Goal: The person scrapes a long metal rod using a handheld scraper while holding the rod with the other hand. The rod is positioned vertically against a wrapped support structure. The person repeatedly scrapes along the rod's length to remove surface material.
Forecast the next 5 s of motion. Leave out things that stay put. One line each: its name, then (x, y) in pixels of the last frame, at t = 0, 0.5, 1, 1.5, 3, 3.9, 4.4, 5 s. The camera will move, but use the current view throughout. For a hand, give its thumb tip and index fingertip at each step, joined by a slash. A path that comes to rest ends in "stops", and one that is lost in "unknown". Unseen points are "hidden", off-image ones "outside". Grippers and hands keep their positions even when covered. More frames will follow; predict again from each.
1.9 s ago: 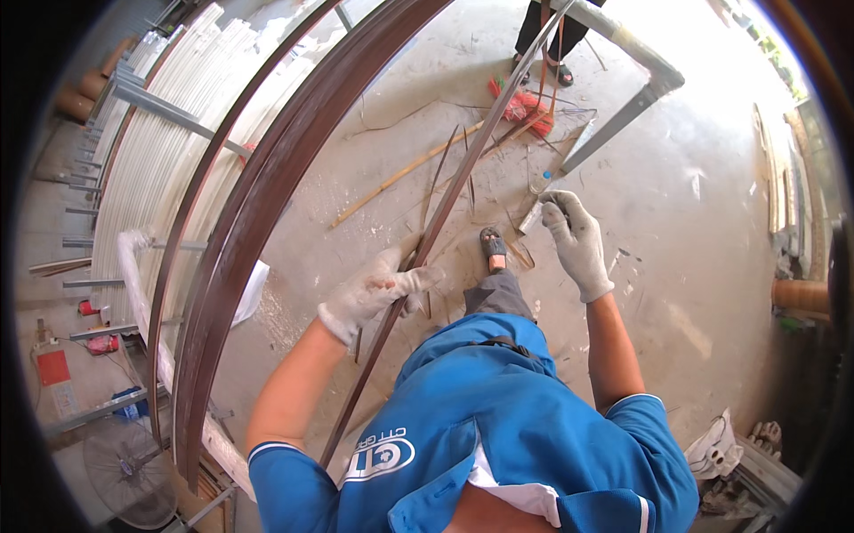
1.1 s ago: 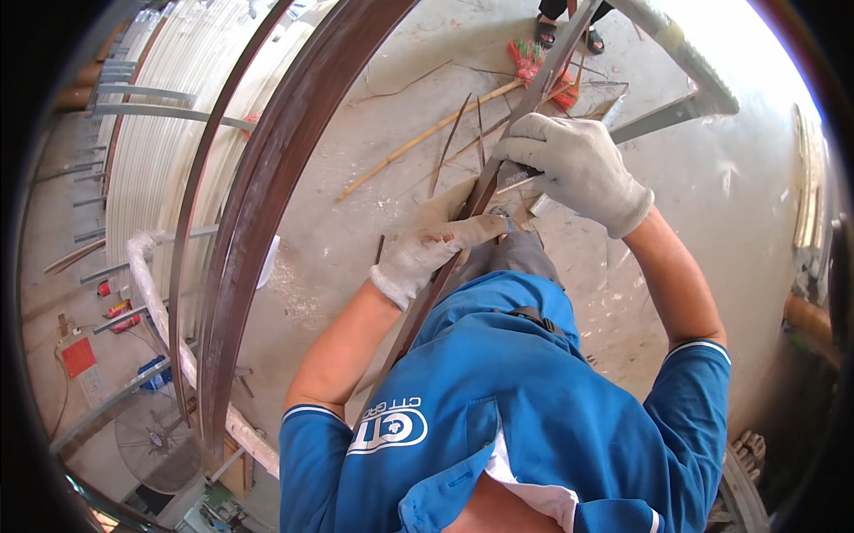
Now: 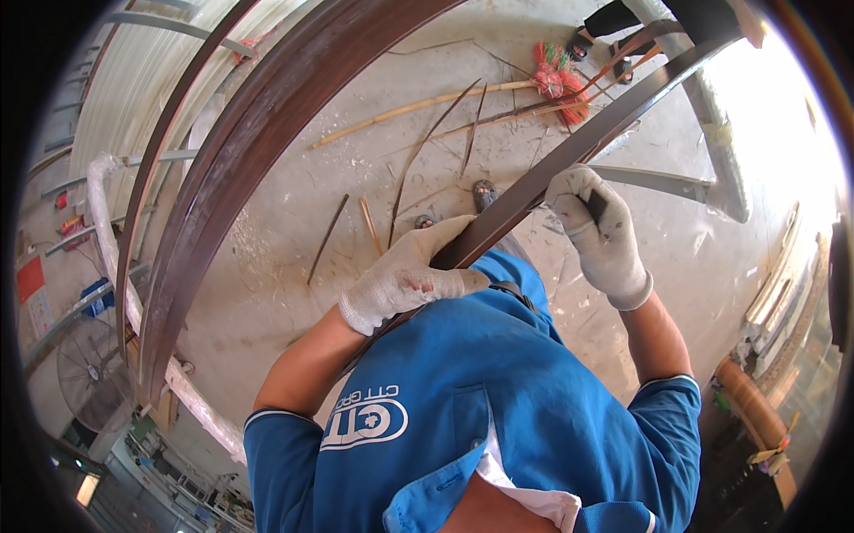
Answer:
long brown metal rod: (500, 217) (514, 201) (521, 188) (525, 179) (560, 142) (581, 131) (587, 126) (591, 123)
black scraper blade: (595, 207) (698, 177) (774, 170) hidden (797, 119) (728, 89) (691, 80) (754, 75)
left hand: (484, 282)/(476, 228) (482, 281)/(476, 226) (478, 285)/(462, 223) (475, 290)/(465, 227) (518, 248)/(504, 195) (530, 260)/(505, 195) (543, 264)/(507, 195) (524, 266)/(506, 199)
right hand: (558, 207)/(551, 200) (666, 155)/(644, 156) (764, 145)/(746, 128) unknown

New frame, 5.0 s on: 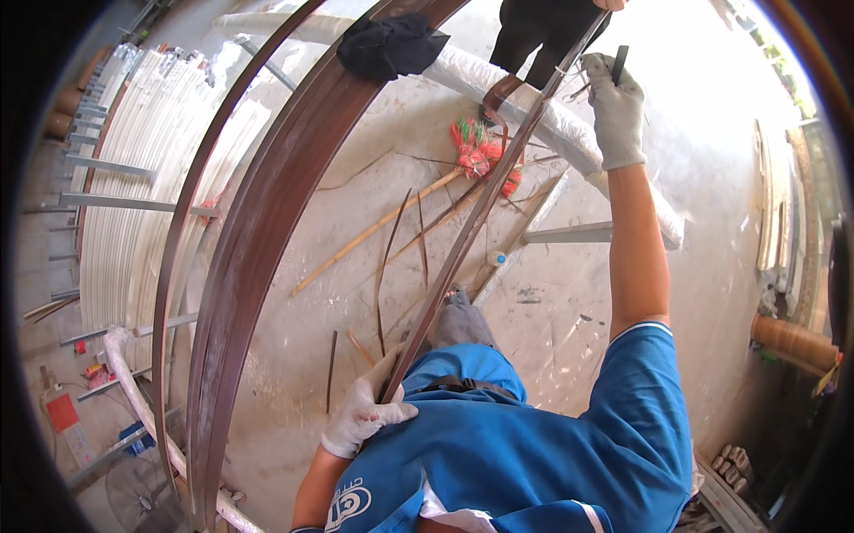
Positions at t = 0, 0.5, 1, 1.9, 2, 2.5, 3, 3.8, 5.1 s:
long brown metal rod: (456, 253) (460, 245) (450, 265) (429, 287) (424, 295) (415, 314) (412, 331) (417, 322) (421, 323)
black scraper blade: (619, 65) (683, 19) (683, 94) hidden hidden hidden (446, 314) (515, 271) (491, 259)
right hand: (592, 55)/(585, 57) outside/(653, 0) (661, 95)/(646, 88) (555, 70)/(549, 59) (549, 83)/(543, 71) (417, 362)/(396, 350) (451, 316)/(443, 325) (478, 289)/(481, 266) (450, 269)/(459, 239)

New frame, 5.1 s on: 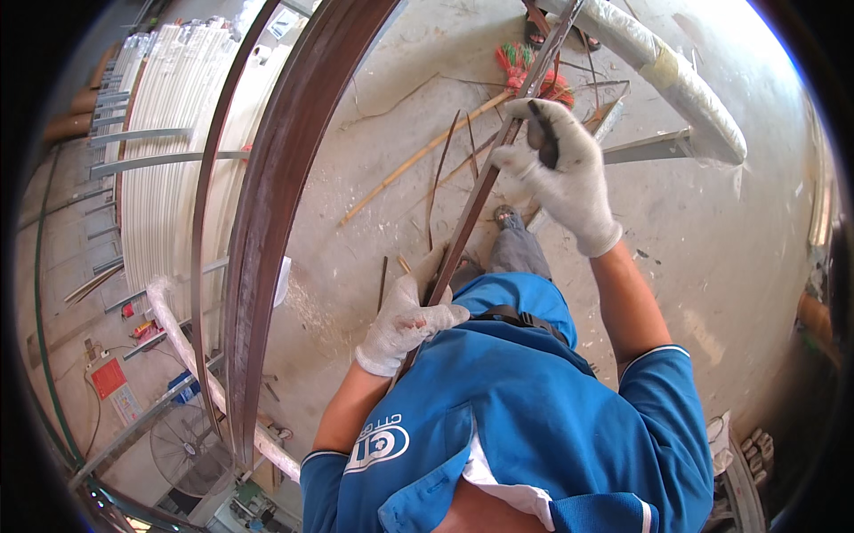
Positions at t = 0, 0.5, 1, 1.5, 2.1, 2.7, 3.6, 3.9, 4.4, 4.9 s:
black scraper blade: (544, 136) (537, 139) (543, 117) (556, 162) (519, 169) (510, 167) (522, 152) (532, 127) (530, 152) (530, 128)
left hand: (461, 314)/(461, 265) (472, 317)/(465, 268) (473, 311)/(466, 277) (479, 321)/(469, 269) (486, 314)/(468, 265) (482, 313)/(468, 259) (484, 312)/(462, 249) (483, 310)/(464, 252) stops
right hand: (499, 147)/(506, 114) (498, 144)/(504, 129) (510, 134)/(513, 117) (551, 150)/(537, 166) (522, 179)/(518, 203) (519, 170)/(518, 198) (526, 154)/(526, 179) (542, 132)/(534, 152) (525, 153)/(525, 130) (524, 132)/(522, 116)

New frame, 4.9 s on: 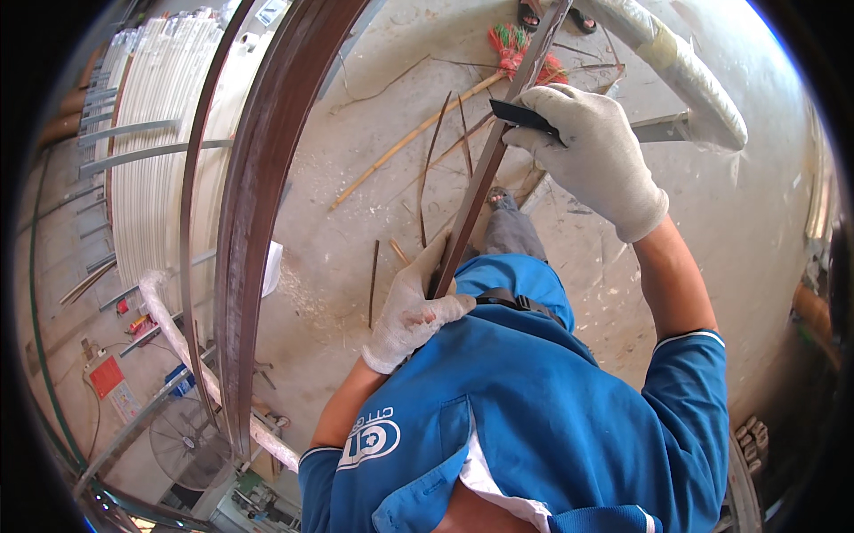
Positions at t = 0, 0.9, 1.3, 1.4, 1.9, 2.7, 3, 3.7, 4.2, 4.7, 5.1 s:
black scraper blade: (524, 119) (503, 121) (505, 104) (511, 104) (521, 104) (570, 69) (559, 59) (545, 95) (547, 94) (547, 86) (539, 81)
left hand: (471, 300)/(457, 239) (466, 302)/(458, 234) (470, 301)/(460, 232) (471, 302)/(460, 232) (466, 301)/(462, 231) (478, 306)/(470, 240) (476, 308)/(470, 239) stops
right hand: (518, 122)/(517, 106) (535, 120)/(526, 115) (529, 116)/(513, 97) (526, 115)/(513, 92) (532, 116)/(517, 94) (552, 89)/(543, 71) (552, 77)/(539, 78) (531, 101)/(525, 81) stops

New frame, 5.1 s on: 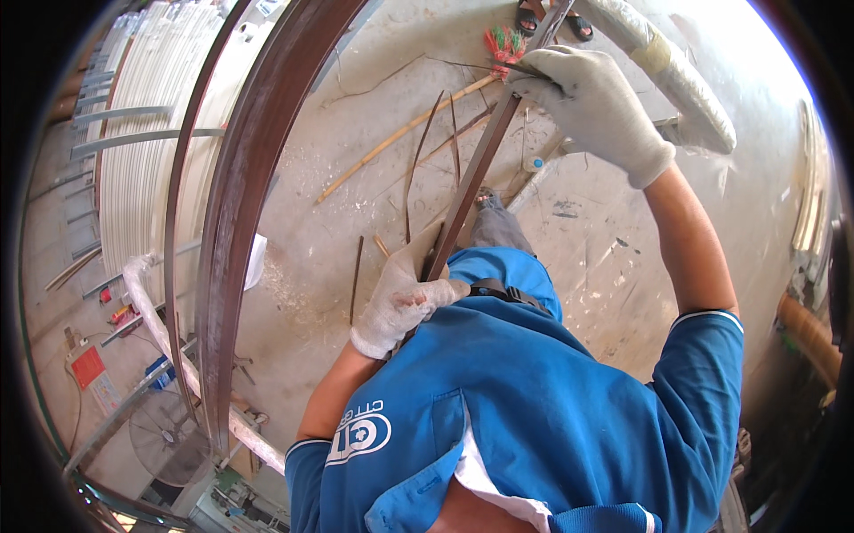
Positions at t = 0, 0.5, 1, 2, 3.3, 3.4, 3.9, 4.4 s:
black scraper blade: (528, 73) (507, 111) (560, 50) (548, 98) (628, 13) (656, 9) (555, 50) (541, 44)
left hand: (457, 290)/(457, 222) (460, 293)/(458, 230) (465, 295)/(463, 230) (471, 294)/(465, 233) stops
right hand: (522, 89)/(514, 72) (540, 104)/(521, 86) (545, 71)/(536, 53) (562, 87)/(531, 58) (593, 12)/(586, 12) (615, 0)/(608, 10) (565, 54)/(552, 30) (553, 38)/(557, 33)

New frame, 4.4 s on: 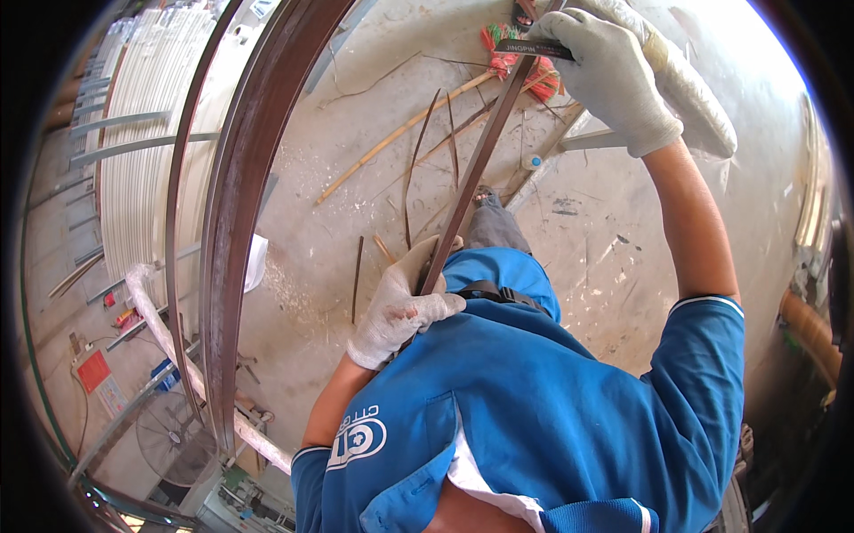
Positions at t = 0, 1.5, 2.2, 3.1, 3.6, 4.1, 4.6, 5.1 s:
long brown metal rod: (466, 195) (463, 195) (461, 194) (462, 191) (463, 161) (450, 185) (451, 146) (503, 55)
black scraper blade: (534, 48) (556, 37) (587, 26) (604, 49) (648, 79) (515, 158) (634, 149) (678, 22)
left hand: (468, 307)/(460, 244) (461, 309)/(455, 246) (462, 307)/(452, 245) (457, 303)/(449, 243) (419, 287)/(422, 217) (441, 265)/(429, 185) (434, 252)/(439, 189) (458, 178)/(449, 148)
right hand: (546, 41)/(550, 36) (551, 41)/(550, 23) (558, 26)/(550, 19) (582, 38)/(578, 34) (661, 63)/(595, 53) (494, 149)/(474, 159) (598, 141)/(599, 120) outside

